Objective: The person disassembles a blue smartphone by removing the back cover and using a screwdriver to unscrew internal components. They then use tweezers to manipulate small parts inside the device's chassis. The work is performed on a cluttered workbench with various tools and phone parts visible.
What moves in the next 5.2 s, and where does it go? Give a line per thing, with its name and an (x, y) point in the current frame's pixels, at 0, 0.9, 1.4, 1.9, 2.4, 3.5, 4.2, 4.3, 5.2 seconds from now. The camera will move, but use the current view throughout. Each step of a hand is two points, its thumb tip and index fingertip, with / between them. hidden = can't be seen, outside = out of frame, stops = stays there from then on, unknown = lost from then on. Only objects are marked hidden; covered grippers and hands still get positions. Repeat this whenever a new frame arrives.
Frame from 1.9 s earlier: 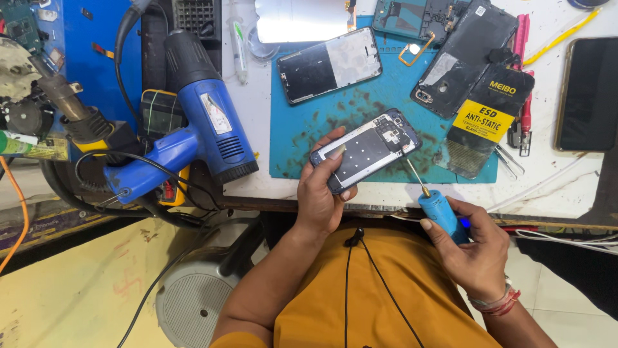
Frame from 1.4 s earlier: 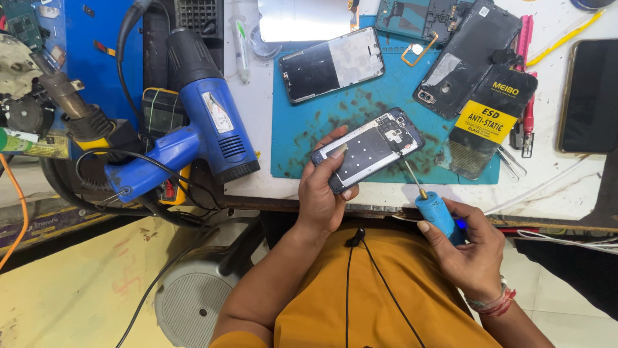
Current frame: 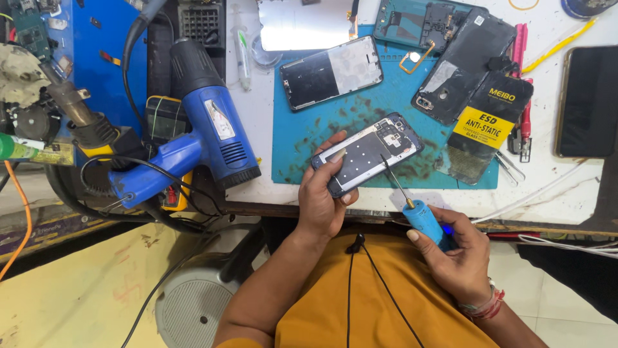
dark blue phone chassis: (367, 155) (367, 153) (368, 153) (367, 155) (372, 153) (390, 155) stops
light blue electric screwdriver tool: (423, 222) (418, 223) (416, 224) (411, 225) (402, 233) (427, 209) (395, 221) (394, 216) (362, 184)
pink craft knife: (519, 48) (519, 48) (519, 48) (519, 48) (519, 48) (519, 48) (520, 65) (555, 51) (421, 190)
left hand: (335, 159)/(342, 134) (335, 158)/(343, 134) (334, 158)/(342, 134) (335, 158)/(343, 134) (322, 153)/(345, 133) (368, 177)/(343, 142) (415, 229)/(414, 192) (415, 228)/(414, 192) (387, 177)/(371, 154)
right hand: (415, 233)/(429, 211) (410, 236)/(420, 213) (406, 236)/(417, 213) (402, 238)/(412, 215) (394, 246)/(404, 221) (413, 233)/(431, 195) (532, 71)/(554, 39) (557, 66)/(570, 43) (440, 203)/(439, 198)

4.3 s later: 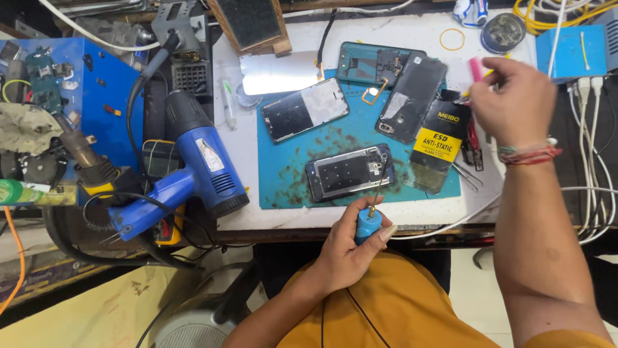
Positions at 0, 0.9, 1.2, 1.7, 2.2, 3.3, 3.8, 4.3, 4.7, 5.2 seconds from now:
dark blue phone chassis: (350, 173) (350, 173) (350, 173) (350, 173) (350, 173) (350, 173) (350, 173) (350, 173) (350, 173) (339, 165)
light blue electric screwdriver tool: (368, 225) (334, 199) (345, 207) (369, 226) (376, 222) (362, 212) (352, 225) (317, 239) (402, 221) (435, 201)
pink craft knife: (476, 71) (388, 199) (383, 209) (415, 188) (493, 125) (393, 203) (509, 99) (487, 51) stops
left hand: (387, 233)/(382, 201) (355, 189)/(339, 172) (369, 201)/(353, 182) (394, 228)/(389, 212) (396, 233)/(389, 220) (377, 217)/(368, 202) (365, 227)/(358, 207) (324, 252)/(331, 227) (395, 227)/(382, 181) (350, 191)/(322, 150)
right hand: (483, 82)/(489, 64) (409, 210)/(408, 205) (392, 224)/(376, 208) (421, 204)/(414, 194) (506, 133)/(504, 129) (413, 216)/(408, 213) (485, 122)/(496, 108) (458, 287)/(462, 281) (423, 244)/(425, 208) (429, 211)/(436, 191)

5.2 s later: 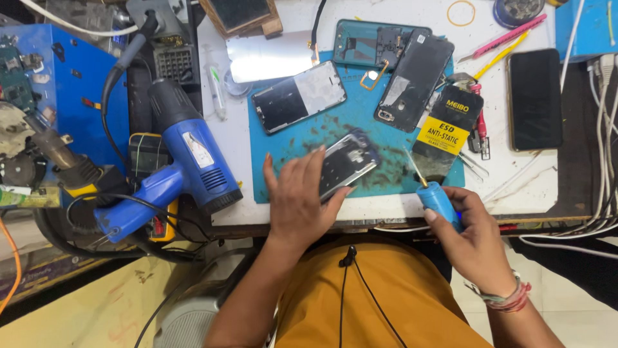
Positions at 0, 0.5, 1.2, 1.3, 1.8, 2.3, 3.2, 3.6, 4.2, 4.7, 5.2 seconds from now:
light blue electric screwdriver tool: (437, 204) (417, 199) (416, 199) (416, 198) (418, 197) (420, 199) (424, 201) (427, 204) (429, 206) (431, 205) (441, 205)
left hand: (348, 193)/(319, 150) (357, 185)/(365, 153) (352, 188)/(365, 152) (352, 188)/(365, 151) (352, 188)/(365, 151) (352, 187)/(366, 151) (353, 188)/(366, 151) (353, 186)/(367, 151) (352, 185)/(366, 152) (352, 186)/(366, 152) (362, 187)/(324, 142)
right hand: (430, 215)/(439, 193) (405, 208)/(424, 187) (405, 208)/(422, 186) (405, 208)/(422, 187) (404, 206)/(423, 185) (405, 206)/(425, 187) (412, 209)/(429, 191) (414, 212)/(431, 195) (416, 213)/(434, 197) (418, 212)/(437, 196) (430, 214)/(449, 195)

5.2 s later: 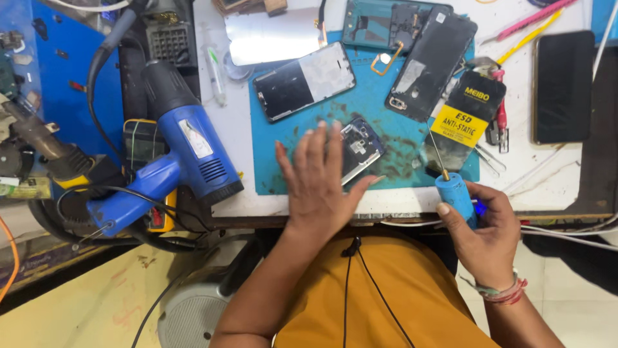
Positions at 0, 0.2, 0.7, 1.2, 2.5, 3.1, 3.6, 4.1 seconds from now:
dark blue phone chassis: (340, 158) (347, 160) (336, 174) stops
light blue electric screwdriver tool: (456, 198) (455, 199) (454, 233) (450, 234) (457, 228) (449, 231) stops
left hand: (372, 176)/(333, 126) (365, 191)/(367, 147) (363, 210)/(356, 162) stops
right hand: (443, 207)/(465, 187) (442, 209)/(465, 187) (440, 242)/(458, 217) (437, 247)/(452, 222) (447, 241)/(461, 215) (437, 245)/(450, 219) (441, 244)/(456, 220) (439, 247)/(453, 223)

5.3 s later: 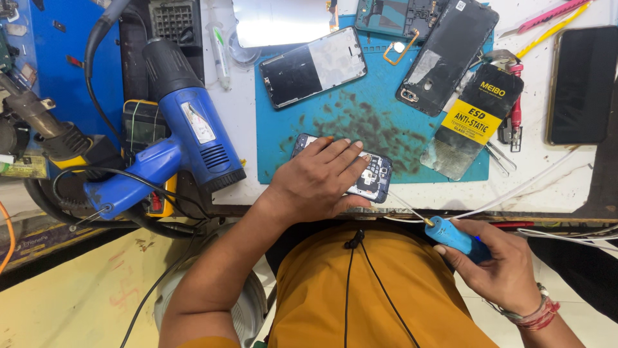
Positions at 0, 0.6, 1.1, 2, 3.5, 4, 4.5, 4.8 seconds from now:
light blue electric screwdriver tool: (452, 237) (451, 238) (447, 240) (435, 242) (436, 246) (437, 246) (431, 245) (428, 245)
left hand: (368, 205)/(362, 158) (369, 205)/(362, 157) (369, 205)/(362, 157) (370, 204)/(364, 156) (374, 205)/(367, 155) (381, 202)/(368, 153) stops
right hand: (441, 250)/(455, 224) (441, 251)/(454, 225) (437, 254)/(447, 228) (430, 256)/(432, 232) (427, 257)/(439, 234) (427, 256)/(441, 233) (421, 256)/(433, 233) (416, 255)/(429, 232)

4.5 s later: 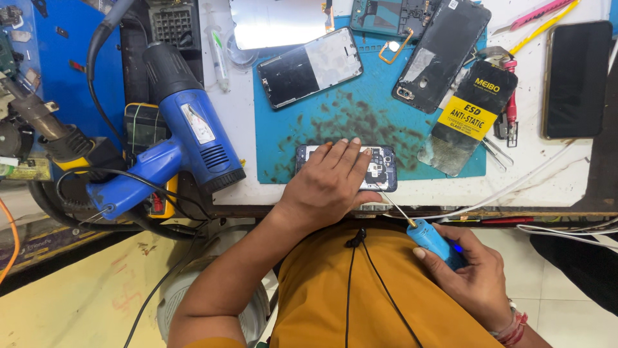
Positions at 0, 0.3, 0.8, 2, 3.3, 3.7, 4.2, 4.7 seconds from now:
dark blue phone chassis: (347, 168) (347, 168) (348, 168) (364, 165) (366, 162) stops
light blue electric screwdriver tool: (431, 242) (427, 242) (422, 238) (449, 233) (430, 237) (418, 238) (404, 242) (405, 240)
left hand: (379, 201)/(365, 150) (378, 202)/(364, 150) (378, 203)/(366, 149) (349, 200)/(339, 165) (352, 198)/(339, 162) (353, 198)/(339, 161) (355, 213)/(331, 153) (354, 214)/(332, 148)
right hand: (420, 252)/(433, 230) (416, 251)/(428, 229) (411, 248)/(422, 225) (437, 240)/(457, 222) (419, 244)/(437, 223) (405, 247)/(420, 224) (392, 254)/(405, 228) (399, 250)/(405, 222)

